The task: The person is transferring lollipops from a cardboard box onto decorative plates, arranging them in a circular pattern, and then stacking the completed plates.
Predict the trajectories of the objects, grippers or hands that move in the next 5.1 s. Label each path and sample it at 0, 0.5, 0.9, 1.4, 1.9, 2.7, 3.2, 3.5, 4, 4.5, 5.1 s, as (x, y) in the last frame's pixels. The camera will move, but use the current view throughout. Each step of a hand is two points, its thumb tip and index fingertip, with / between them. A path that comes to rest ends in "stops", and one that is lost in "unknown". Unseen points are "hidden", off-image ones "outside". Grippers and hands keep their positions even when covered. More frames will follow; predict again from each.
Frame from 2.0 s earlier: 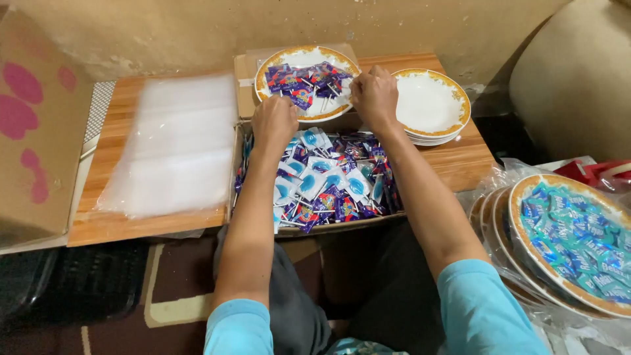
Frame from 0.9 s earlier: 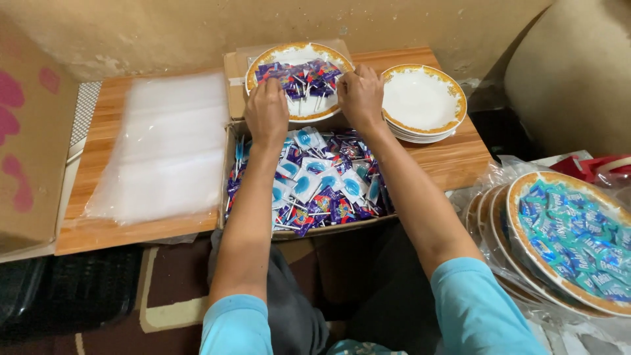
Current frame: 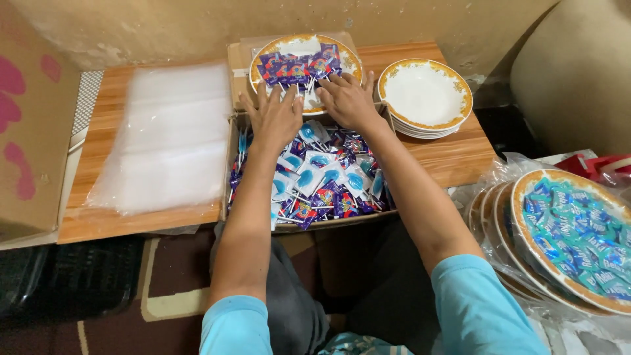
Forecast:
purple-wrapped lollipop: hidden hidden hidden hidden (259, 146) (294, 97) (282, 77) hidden hidden hidden hidden
purple-wrapped lollipop: hidden hidden hidden hidden (327, 120) (328, 71) (329, 73) hidden hidden hidden hidden
left hand: (299, 100)/(295, 89) (270, 127)/(270, 126) (270, 138)/(276, 136) (278, 123)/(279, 123) (250, 150)/(254, 146) (277, 118)/(279, 115) (276, 99)/(276, 93) (288, 95)/(289, 90) (256, 126)/(260, 126) (294, 136)/(295, 131) (291, 142)/(293, 137)
right hand: (320, 89)/(319, 83) (344, 116)/(341, 113) (317, 146)/(323, 146) (336, 136)/(339, 137) (344, 126)/(346, 123) (340, 82)/(346, 82) (339, 82)/(342, 81) (326, 87)/(327, 83) (346, 107)/(345, 109) (327, 144)/(330, 142) (343, 140)/(347, 139)

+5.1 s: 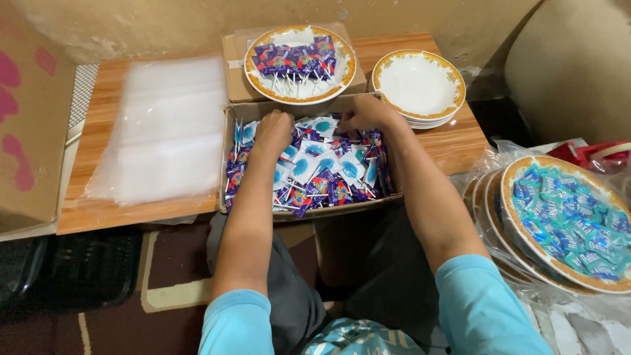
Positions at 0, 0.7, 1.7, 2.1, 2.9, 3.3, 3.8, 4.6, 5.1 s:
purple-wrapped lollipop: hidden hidden (248, 82) (289, 82) (286, 70) hidden hidden hidden hidden
purple-wrapped lollipop: hidden (346, 132) (337, 77) (339, 62) (327, 58) hidden hidden hidden hidden
left hand: (287, 133)/(289, 128) (279, 124)/(277, 124) (223, 88)/(230, 90) (275, 91)/(269, 89) (280, 81)/(279, 69) (281, 82)/(282, 69) (287, 84)/(282, 71) (252, 126)/(259, 124) (257, 139)/(252, 131)
right hand: (338, 130)/(342, 129) (356, 127)/(356, 126) (354, 96)/(355, 97) (351, 79)/(351, 83) (336, 67)/(335, 74) (316, 73)/(317, 64) (312, 74)/(306, 61) (330, 122)/(330, 116) (329, 126)/(331, 121)

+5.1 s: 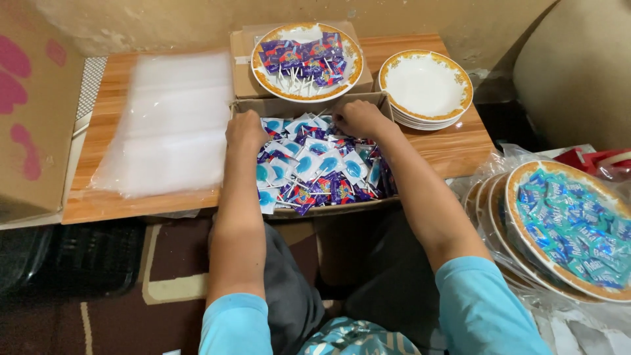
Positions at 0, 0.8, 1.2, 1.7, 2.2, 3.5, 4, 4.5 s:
purple-wrapped lollipop: hidden hidden (255, 101) (274, 79) (303, 79) hidden hidden hidden
purple-wrapped lollipop: hidden hidden (341, 113) (348, 71) (344, 56) hidden hidden hidden
left hand: (263, 138)/(257, 129) (266, 140)/(259, 127) (248, 126)/(249, 116) (260, 92)/(265, 93) (296, 92)/(297, 88) (284, 83)/(291, 71) (280, 84)/(289, 80) (295, 75)/(292, 71)
right hand: (335, 126)/(337, 122) (360, 122)/(370, 116) (361, 119)/(362, 113) (369, 77)/(368, 86) (361, 61)/(362, 75) (325, 81)/(329, 72) (339, 62)/(347, 69) (328, 72)/(337, 77)

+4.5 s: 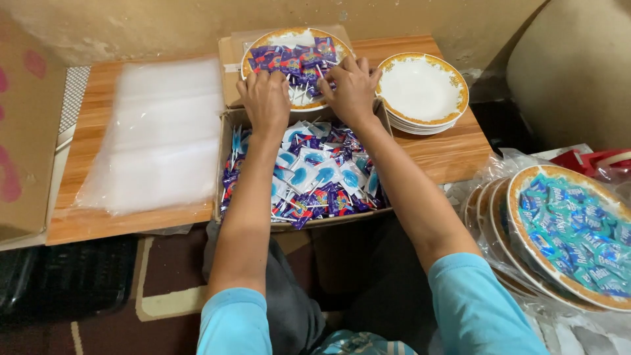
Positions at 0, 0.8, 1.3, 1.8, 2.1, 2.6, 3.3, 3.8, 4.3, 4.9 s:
purple-wrapped lollipop: hidden hidden hidden (271, 124) (271, 134) (259, 118) (257, 83) (276, 87) (273, 76) hidden
purple-wrapped lollipop: hidden hidden hidden (342, 118) (337, 122) (344, 126) (328, 104) (332, 70) (329, 58) hidden
left hand: (286, 82)/(283, 78) (246, 128)/(250, 125) (257, 145)/(255, 141) (265, 127)/(257, 116) (260, 137)/(257, 140) (245, 137)/(247, 134) (248, 108)/(254, 105) (264, 106)/(265, 106) (264, 92)/(265, 87) (281, 85)/(272, 72)
right hand: (320, 79)/(329, 83) (347, 123)/(356, 121) (337, 132)/(348, 124) (364, 108)/(373, 112) (366, 113)/(372, 119) (354, 136)/(360, 130) (355, 116)/(355, 109) (348, 79)/(350, 79) (343, 71)/(347, 73) (320, 76)/(327, 69)

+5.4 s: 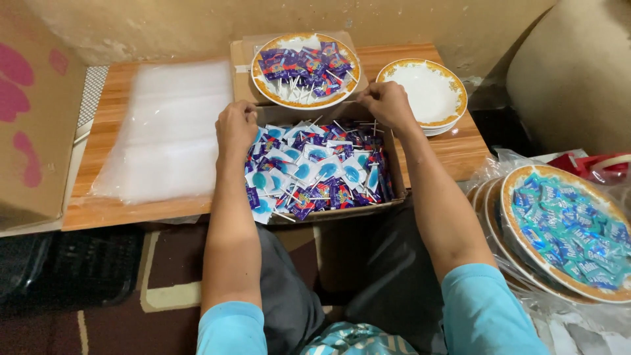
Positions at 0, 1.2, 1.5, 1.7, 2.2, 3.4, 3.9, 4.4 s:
purple-wrapped lollipop: hidden hidden hidden hidden (278, 133) (282, 89) (300, 82) (299, 82)
purple-wrapped lollipop: hidden hidden (352, 121) (347, 120) (344, 132) (333, 75) (326, 81) (322, 79)
left hand: (252, 114)/(255, 111) (251, 130)/(251, 126) (254, 137)/(254, 133) (253, 132)/(253, 129) (265, 124)/(266, 125) (270, 109)/(272, 107) (293, 96)/(291, 93) (287, 81)/(286, 81)
right hand: (358, 99)/(357, 98) (331, 132)/(336, 126) (361, 107)/(359, 104) (364, 107)/(359, 103) (360, 135)/(368, 125) (344, 86)/(348, 84) (341, 74)/(345, 77) (332, 75)/(336, 70)

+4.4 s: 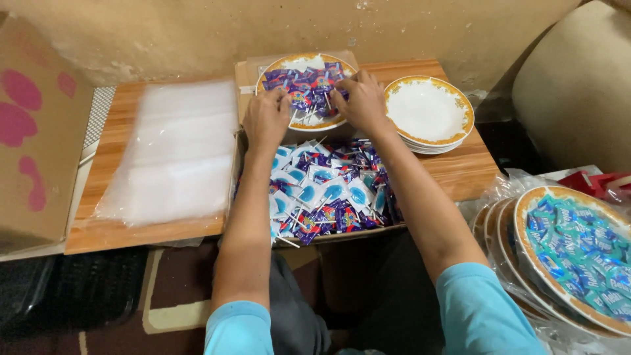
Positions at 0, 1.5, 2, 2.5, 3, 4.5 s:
left hand: (288, 101)/(286, 100) (296, 103)/(293, 108) (278, 102)/(277, 93) (279, 111)/(279, 93) (301, 116)/(301, 100) (270, 112)/(252, 79)
right hand: (332, 93)/(337, 88) (326, 94)/(321, 80) (317, 99)/(325, 83) (313, 98)/(320, 82) (312, 102)/(316, 83) (361, 86)/(366, 63)

